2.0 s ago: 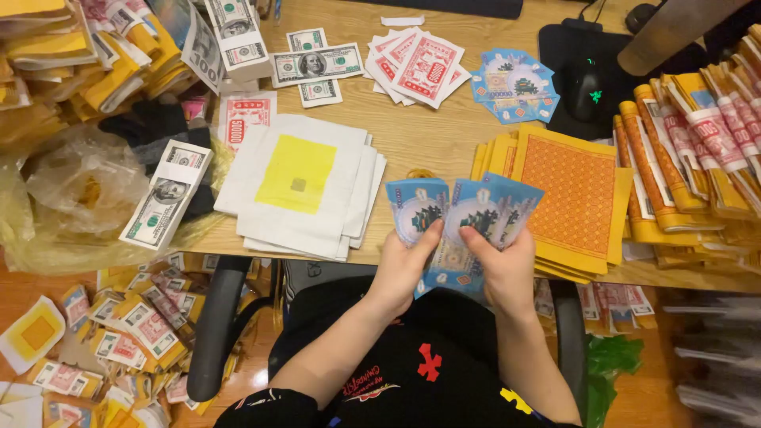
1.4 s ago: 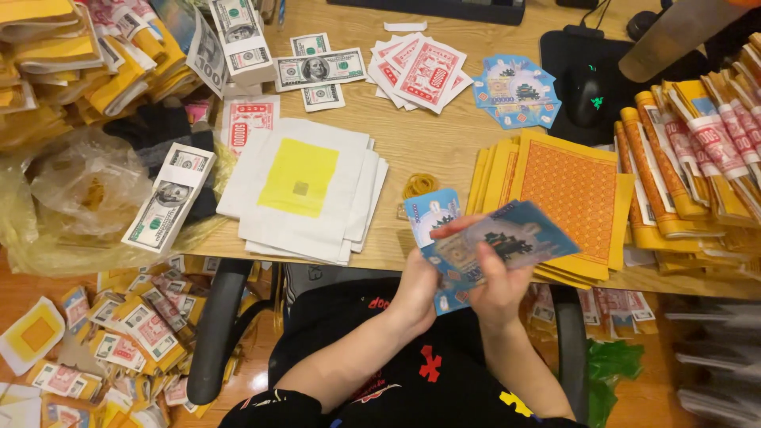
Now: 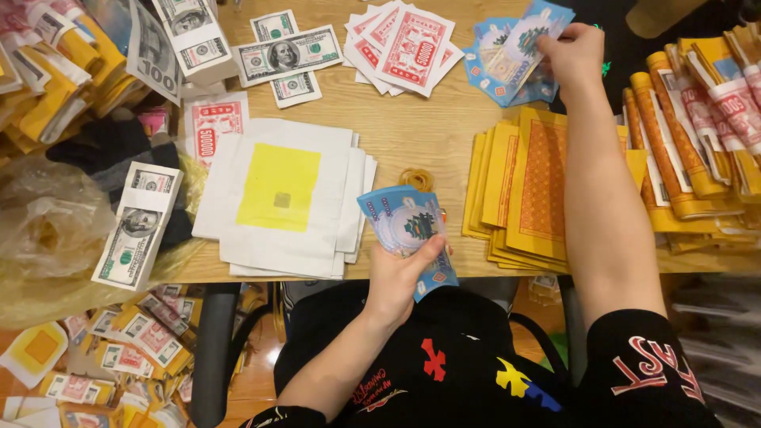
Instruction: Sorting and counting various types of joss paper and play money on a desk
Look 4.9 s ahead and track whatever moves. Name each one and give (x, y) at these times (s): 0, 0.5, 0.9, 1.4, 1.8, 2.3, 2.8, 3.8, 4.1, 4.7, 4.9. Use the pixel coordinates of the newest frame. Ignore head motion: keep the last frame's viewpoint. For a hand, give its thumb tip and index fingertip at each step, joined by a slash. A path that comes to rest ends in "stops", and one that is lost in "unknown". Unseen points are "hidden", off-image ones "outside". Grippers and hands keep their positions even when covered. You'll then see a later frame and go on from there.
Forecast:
stack of blue joss banknotes: (410, 232) (408, 235) (401, 249) (409, 244) (419, 249) (419, 256) (416, 253) (416, 242) stops
small batch of blue joss banknotes: (526, 50) (518, 70) stops
small batch of blue joss banknotes: hidden hidden (486, 276) (472, 292) (470, 294) (513, 335) (484, 292) (477, 283) (472, 295) (477, 290) (530, 288)
left hand: (442, 238)/(440, 220) (448, 242)/(429, 218) (436, 245)/(433, 233) (460, 265)/(445, 236) (473, 271)/(457, 249) (455, 256)/(455, 253) (470, 269)/(453, 251) (461, 259)/(443, 233) (472, 270)/(453, 239) (453, 247)/(448, 239) (436, 238)/(445, 237)
right hand: (538, 38)/(542, 38) (440, 235)/(442, 230) (492, 256)/(498, 240) (466, 278)/(481, 243) (460, 272)/(474, 258) (525, 288)/(528, 254) (471, 266)/(484, 237) (465, 256)/(488, 227) (467, 258)/(481, 229) (471, 253)/(494, 245) (540, 257)/(503, 238)

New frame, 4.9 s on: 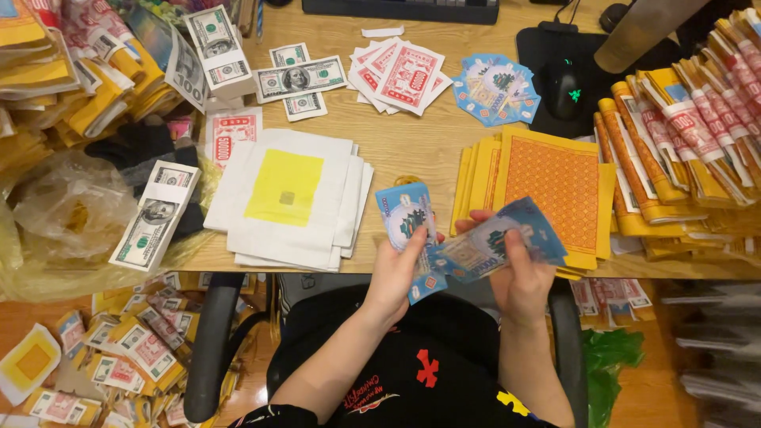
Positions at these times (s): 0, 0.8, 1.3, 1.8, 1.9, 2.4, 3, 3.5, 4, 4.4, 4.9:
stack of blue joss banknotes: (410, 235) (415, 235) (356, 210) (383, 222) (380, 217) (406, 228) (395, 225) (392, 241) (402, 237) (403, 245) (401, 243)
small batch of blue joss banknotes: (497, 243) (494, 251) (442, 211) (512, 80) (505, 86) (496, 98) stops
small batch of blue joss banknotes: hidden hidden hidden hidden hidden hidden (460, 228) (456, 265) (461, 255) (491, 244) (451, 267)
left hand: (425, 227)/(434, 229) (411, 226)/(437, 224) (398, 215)/(379, 202) (405, 219)/(406, 212) (407, 213)/(408, 211) (445, 248)/(431, 235) (409, 225)/(418, 227) (422, 237)/(414, 227) (434, 248)/(427, 242) (441, 243)/(433, 237) (455, 250)/(442, 238)
right hand: (512, 232)/(481, 218) (487, 238)/(473, 231) (475, 211)/(481, 193) (536, 89)/(546, 89) (530, 88)/(538, 93) (414, 233)/(417, 216) (458, 214)/(463, 201) (461, 259)/(458, 250) (453, 229)/(456, 217) (499, 227)/(511, 210) (441, 249)/(450, 234)

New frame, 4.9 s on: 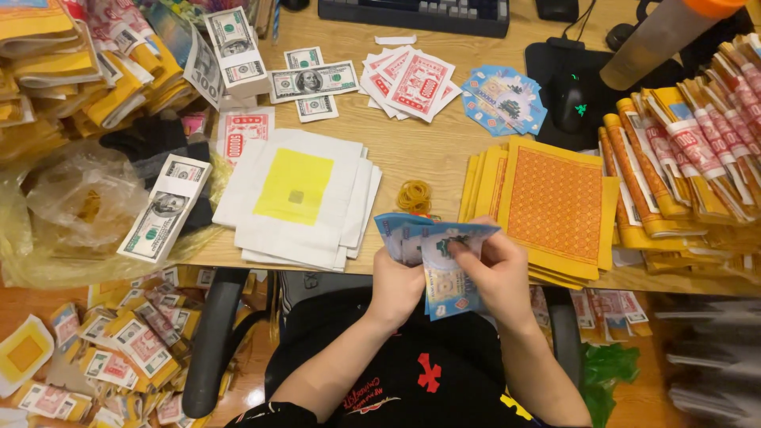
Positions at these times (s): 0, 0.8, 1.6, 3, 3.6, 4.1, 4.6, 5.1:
stack of blue joss banknotes: (404, 241) (409, 234) (423, 240) (418, 244) (389, 234) (408, 239) (406, 235) (401, 235)
small batch of blue joss banknotes: (453, 266) (500, 242) (489, 251) (498, 251) (468, 198) (533, 94) (506, 97) (503, 99)
left hand: (458, 250)/(445, 238) (424, 225)/(433, 230) (441, 232)/(455, 231) (447, 250)/(440, 231) (423, 222)/(404, 209) (433, 236)/(431, 220) (429, 235)/(424, 215) (446, 257)/(436, 238)
right hand: (444, 248)/(454, 233) (501, 230)/(488, 207) (448, 248)/(439, 229) (465, 253)/(468, 217) (462, 221)/(477, 193) (545, 86)/(556, 72) (528, 83)/(542, 75) (455, 230)/(462, 224)

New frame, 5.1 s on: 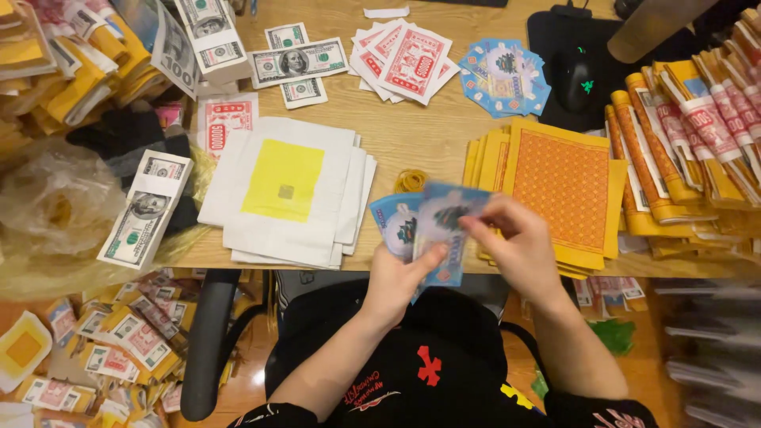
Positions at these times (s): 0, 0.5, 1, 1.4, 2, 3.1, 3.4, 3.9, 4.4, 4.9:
stack of blue joss banknotes: (400, 231) (399, 235) (416, 239) (411, 236) (411, 231) (425, 247) (379, 227) (388, 231) (412, 230) (393, 236)
small batch of blue joss banknotes: (447, 232) (447, 262) (507, 223) (473, 256) (466, 240) (513, 237) (458, 208) (517, 66) (512, 83) (512, 83)
left hand: (449, 253)/(437, 232) (443, 247)/(432, 233) (441, 242)/(442, 237) (453, 251)/(442, 238) (440, 221)/(446, 224) (453, 253)/(447, 237) (413, 221)/(401, 211) (412, 224)/(410, 213) (455, 242)/(444, 231) (416, 231)/(424, 224)
right hand: (457, 224)/(465, 218) (462, 251)/(474, 231) (518, 209)/(532, 190) (473, 250)/(490, 220) (469, 225)/(484, 207) (494, 230)/(494, 215) (486, 200)/(496, 185) (540, 66)/(541, 68) (434, 246)/(432, 218) (457, 227)/(459, 223)

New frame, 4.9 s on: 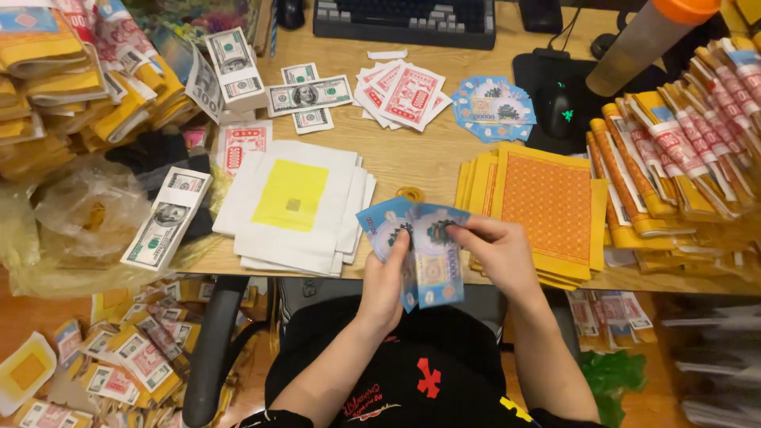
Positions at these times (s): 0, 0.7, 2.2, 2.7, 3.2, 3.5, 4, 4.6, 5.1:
stack of blue joss banknotes: (390, 238) (385, 236) (414, 242) (406, 241) (387, 239) (390, 229) (381, 225) (377, 233) (384, 226)
small batch of blue joss banknotes: (438, 253) (431, 262) (479, 251) (480, 244) (516, 94) (496, 103) (487, 107) stops
small batch of blue joss banknotes: hidden hidden hidden hidden hidden hidden (442, 199) (430, 247) (425, 254)
left hand: (410, 232)/(419, 228) (433, 247)/(421, 232) (431, 235)/(441, 242) (414, 230)/(427, 233) (399, 225)/(408, 222) (406, 218)/(409, 217) (398, 205)/(398, 201) (406, 218)/(403, 218) (410, 218)/(407, 213)
right hand: (449, 232)/(451, 228) (436, 249)/(449, 231) (473, 234)/(487, 226) (474, 230)/(462, 221) (508, 82)/(526, 89) (490, 85)/(505, 66) (459, 189)/(464, 178) (443, 221)/(440, 217) (433, 232)/(437, 218)

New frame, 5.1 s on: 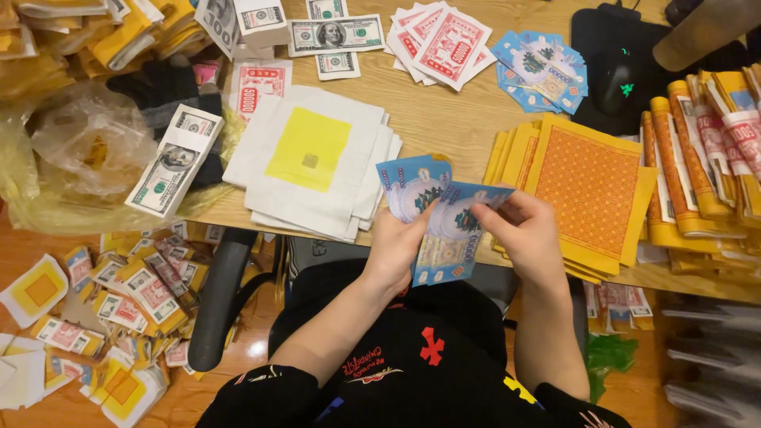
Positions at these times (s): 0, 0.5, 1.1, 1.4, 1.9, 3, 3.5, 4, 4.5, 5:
small batch of blue joss banknotes: (455, 233) (454, 247) (455, 251) (465, 227) (459, 237) (597, 41) (531, 67) stops
small batch of blue joss banknotes: hidden hidden hidden hidden hidden hidden hidden (522, 209) (452, 236) (469, 208)
left hand: (446, 194)/(442, 186) (448, 212)/(437, 195) (453, 215)/(445, 206) (436, 192)/(445, 195) (443, 196)/(449, 198) (444, 206)/(444, 191) (446, 195)/(443, 180) (445, 200)/(436, 190) (462, 209)/(448, 189) (444, 194)/(435, 176)
right hand: (467, 210)/(474, 195) (470, 228)/(478, 221) (452, 226)/(465, 210) (487, 196)/(494, 193) (464, 210)/(484, 207) (600, 34)/(609, 16) (548, 51)/(529, 58) (543, 206)/(551, 191) (464, 215)/(473, 207) (498, 195)/(502, 191)

